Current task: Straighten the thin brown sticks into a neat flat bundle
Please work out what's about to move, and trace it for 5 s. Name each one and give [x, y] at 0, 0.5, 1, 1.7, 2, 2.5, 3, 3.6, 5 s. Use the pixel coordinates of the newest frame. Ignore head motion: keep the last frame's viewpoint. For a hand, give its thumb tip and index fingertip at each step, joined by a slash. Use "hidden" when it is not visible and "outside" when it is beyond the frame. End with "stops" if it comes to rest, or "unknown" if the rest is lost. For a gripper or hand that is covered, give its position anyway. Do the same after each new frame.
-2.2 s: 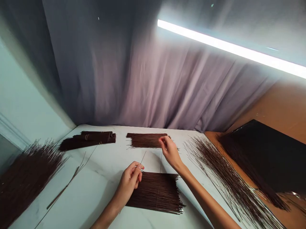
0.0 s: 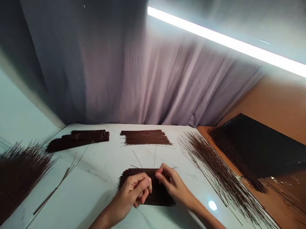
thin brown stick: [148, 180] [144, 170] [144, 171] [145, 177] [142, 170] [146, 175] [159, 173] hidden hidden
thin brown stick: [144, 172] [140, 167] [141, 169] [141, 170] [145, 168] [155, 173] [165, 165] hidden hidden
left hand: [151, 177]/[149, 192] [144, 167]/[145, 182] [147, 169]/[145, 176] [150, 177]/[146, 187] [145, 172]/[143, 179] [148, 176]/[145, 183] [164, 168]/[162, 174] [153, 164]/[154, 168] [152, 173]/[150, 174]
right hand: [156, 172]/[158, 178] [155, 177]/[157, 184] [158, 177]/[161, 184] [150, 163]/[136, 157] [158, 161]/[154, 163] [169, 165]/[169, 170] [154, 183]/[151, 181] [215, 183]/[211, 184] [186, 167]/[183, 168]

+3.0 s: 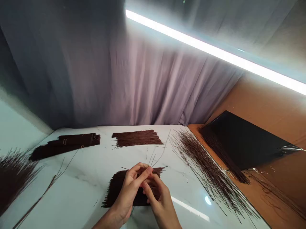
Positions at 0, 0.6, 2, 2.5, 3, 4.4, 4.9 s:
thin brown stick: hidden hidden [173, 162] [171, 163] [171, 164] [151, 174] [146, 173]
thin brown stick: hidden hidden hidden [141, 172] [141, 171] [143, 167] [148, 179]
left hand: [152, 168]/[151, 174] [145, 164]/[146, 168] [143, 173]/[141, 174] [140, 179]/[139, 183] [140, 180]/[139, 185] [146, 164]/[147, 174] [151, 178]/[152, 190]
right hand: [143, 184]/[140, 182] [203, 178]/[200, 180] [175, 165]/[173, 166] [174, 166]/[172, 167] [174, 167]/[171, 168] [159, 182]/[155, 178] [160, 173]/[157, 178]

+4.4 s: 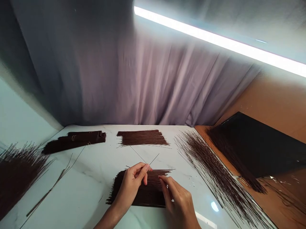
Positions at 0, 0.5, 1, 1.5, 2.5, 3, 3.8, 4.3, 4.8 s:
thin brown stick: [155, 174] [150, 173] [152, 183] [144, 171] [137, 170] [137, 174] [155, 168] [179, 173] [225, 159]
thin brown stick: [147, 167] [153, 179] [156, 191] [146, 176] [141, 174] [144, 181] [143, 175] [179, 175] [225, 161]
left hand: [151, 164]/[152, 174] [157, 178]/[157, 191] [156, 189]/[155, 206] [146, 171]/[147, 184] [142, 170]/[144, 179] [147, 178]/[144, 183] [145, 172]/[140, 182] [155, 170]/[154, 173] [141, 172]/[143, 179]
right hand: [164, 183]/[159, 179] [165, 174]/[162, 179] [160, 185]/[159, 193] [152, 183]/[151, 190] [155, 176]/[155, 183] [165, 165]/[161, 166] [166, 174]/[160, 166] [179, 174]/[178, 179] [223, 160]/[223, 162]

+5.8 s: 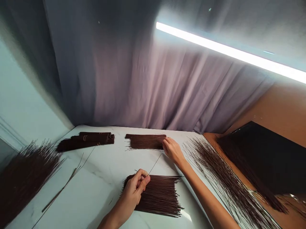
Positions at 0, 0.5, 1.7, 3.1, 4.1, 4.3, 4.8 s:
thin brown stick: [147, 177] [147, 173] [149, 177] [145, 172] [149, 183] [149, 184] [148, 181]
thin brown stick: hidden [154, 177] [151, 177] [144, 170] [144, 178] stops
left hand: [150, 176]/[148, 184] [150, 171]/[150, 179] [152, 178]/[151, 191] [146, 170]/[146, 183] [151, 180]/[147, 190] stops
right hand: [161, 144]/[162, 142] [167, 188]/[164, 190] [165, 184]/[162, 190] [158, 185]/[158, 193] [167, 173]/[167, 180] [168, 174]/[168, 178] [158, 168]/[155, 169]

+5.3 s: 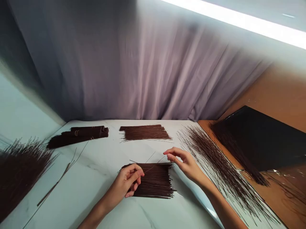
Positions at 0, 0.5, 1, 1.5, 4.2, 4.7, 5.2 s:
small twisted bunch of twigs: [61, 177] [61, 177] [61, 177] [66, 179] [106, 171] [68, 168] [64, 174]
thin brown stick: [142, 170] [140, 167] [142, 179] [144, 177] [185, 161] [210, 150] hidden
thin brown stick: [148, 169] [145, 165] [141, 178] [142, 176] [185, 161] [210, 150] hidden
left hand: [144, 170]/[143, 177] [143, 165]/[145, 172] [108, 162]/[107, 157] [70, 180]/[66, 185] [115, 166]/[115, 167] [80, 166]/[79, 164] [154, 166]/[155, 169]
right hand: [168, 154]/[165, 154] [176, 155]/[175, 150] [138, 181]/[131, 185] [144, 179]/[135, 182] [187, 167]/[185, 161] [209, 156]/[208, 151] [157, 138]/[157, 133]

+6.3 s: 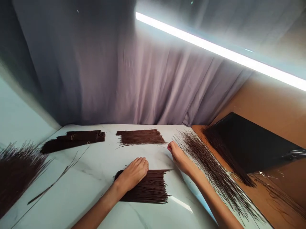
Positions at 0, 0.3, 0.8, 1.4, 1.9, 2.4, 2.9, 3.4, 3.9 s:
thin brown stick: [168, 146] [178, 156] [163, 166] [156, 165] [155, 165] [155, 165] [153, 164] [152, 164] [161, 179]
thin brown stick: [145, 163] [145, 162] [145, 159] [143, 157] [144, 158] [144, 160] [145, 160] [145, 158] [159, 192]
left hand: [147, 167]/[148, 171] [144, 162]/[145, 167] [147, 160]/[148, 163] [147, 155]/[144, 166] [146, 155]/[147, 164] [147, 156]/[148, 163] [149, 157]/[150, 165] [148, 157]/[148, 166] [162, 186]/[157, 202]
right hand: [171, 150]/[169, 152] [179, 157]/[178, 159] [167, 170]/[163, 168] [164, 172]/[159, 169] [164, 172]/[158, 170] [165, 172]/[158, 170] [164, 171]/[158, 170] [163, 172]/[157, 172] [164, 166]/[164, 173]

